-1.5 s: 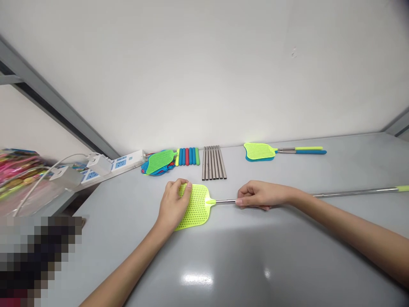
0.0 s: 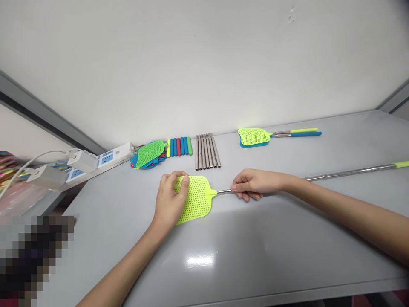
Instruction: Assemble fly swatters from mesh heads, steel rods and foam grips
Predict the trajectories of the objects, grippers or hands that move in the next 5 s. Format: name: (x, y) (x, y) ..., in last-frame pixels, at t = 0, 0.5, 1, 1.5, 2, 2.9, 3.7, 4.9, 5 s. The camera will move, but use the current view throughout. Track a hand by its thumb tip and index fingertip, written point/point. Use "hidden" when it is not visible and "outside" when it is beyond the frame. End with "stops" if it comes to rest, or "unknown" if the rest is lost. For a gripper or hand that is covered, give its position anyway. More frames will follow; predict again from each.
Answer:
right hand: (231, 192)/(243, 199) (235, 199)/(245, 199) (231, 198)/(244, 203) (230, 195)/(242, 207) (228, 193)/(239, 207) (228, 196)/(232, 202) (228, 197)/(233, 202) (231, 196)/(236, 203) (231, 196)/(236, 203)

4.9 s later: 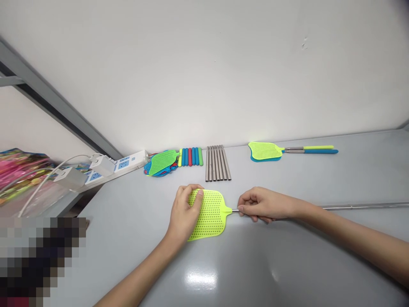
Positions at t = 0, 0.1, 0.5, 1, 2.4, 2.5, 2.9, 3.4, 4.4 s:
right hand: (242, 212)/(247, 219) (243, 212)/(248, 219) (240, 209)/(247, 218) (239, 210)/(246, 219) (242, 215)/(249, 223) (242, 215)/(250, 224) (241, 214)/(252, 227) (239, 215)/(252, 228) (238, 216)/(239, 224)

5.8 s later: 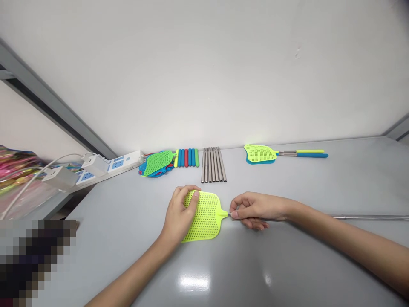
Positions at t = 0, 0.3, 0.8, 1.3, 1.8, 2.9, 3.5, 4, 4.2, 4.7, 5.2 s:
neon yellow fly swatter with long steel rod: (208, 216) (208, 215) (208, 215) (200, 207) (199, 205) (196, 203) stops
left hand: (198, 192)/(200, 191) (197, 192)/(200, 192) (198, 192)/(200, 191) (190, 186)/(192, 186) (188, 185)/(189, 185) (185, 182)/(187, 181) (182, 182)/(184, 181) (180, 182)/(182, 181) stops
right hand: (233, 217)/(235, 220) (232, 217)/(235, 220) (233, 217)/(234, 221) (237, 213)/(242, 216) (239, 201)/(249, 208) (246, 201)/(250, 207) (258, 197)/(266, 203) (255, 194)/(263, 203) stops

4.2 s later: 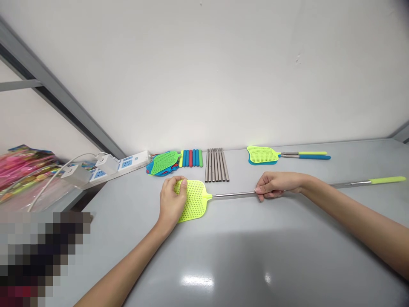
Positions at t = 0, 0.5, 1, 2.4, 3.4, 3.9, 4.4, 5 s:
right hand: (255, 193)/(265, 202) (255, 193)/(264, 203) (256, 194)/(264, 205) (257, 201)/(256, 211) (257, 202)/(256, 213) (255, 199)/(251, 207) stops

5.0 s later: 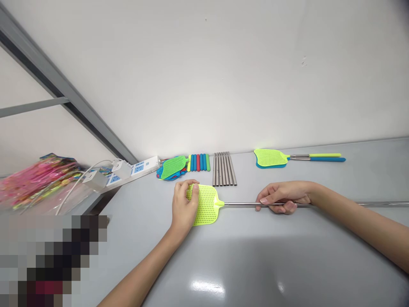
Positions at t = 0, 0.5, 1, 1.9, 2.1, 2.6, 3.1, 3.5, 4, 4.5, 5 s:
right hand: (263, 203)/(259, 211) (263, 203)/(259, 211) (263, 203)/(258, 211) (263, 203)/(259, 211) (263, 204)/(259, 211) (282, 205)/(290, 211) (283, 205)/(292, 216) (283, 209)/(291, 221) (281, 210)/(295, 221) (278, 209)/(290, 222) (286, 215)/(291, 214)

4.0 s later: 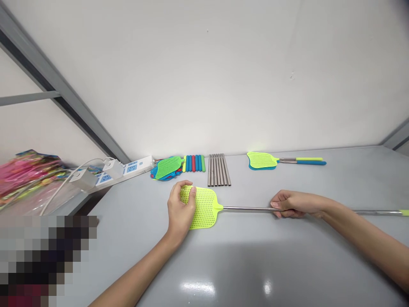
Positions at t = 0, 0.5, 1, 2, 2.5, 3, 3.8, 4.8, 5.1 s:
neon yellow fly swatter with long steel rod: (205, 208) (205, 208) (204, 204) (201, 203) (202, 204) (202, 204) (200, 208) (202, 204) (199, 201)
left hand: (194, 189)/(192, 185) (194, 188)/(195, 185) (192, 185)/(193, 181) (189, 185)/(189, 183) (191, 186)/(190, 184) (192, 184)/(191, 183) (192, 187)/(192, 187) (192, 183)/(193, 182) (189, 181)/(189, 180)
right hand: (271, 208)/(283, 218) (269, 207)/(279, 219) (276, 212)/(280, 211) (277, 201)/(287, 210) (276, 206)/(287, 216) (273, 207)/(277, 218) (267, 217)/(274, 227) (268, 217)/(273, 220) (270, 213)/(279, 214)

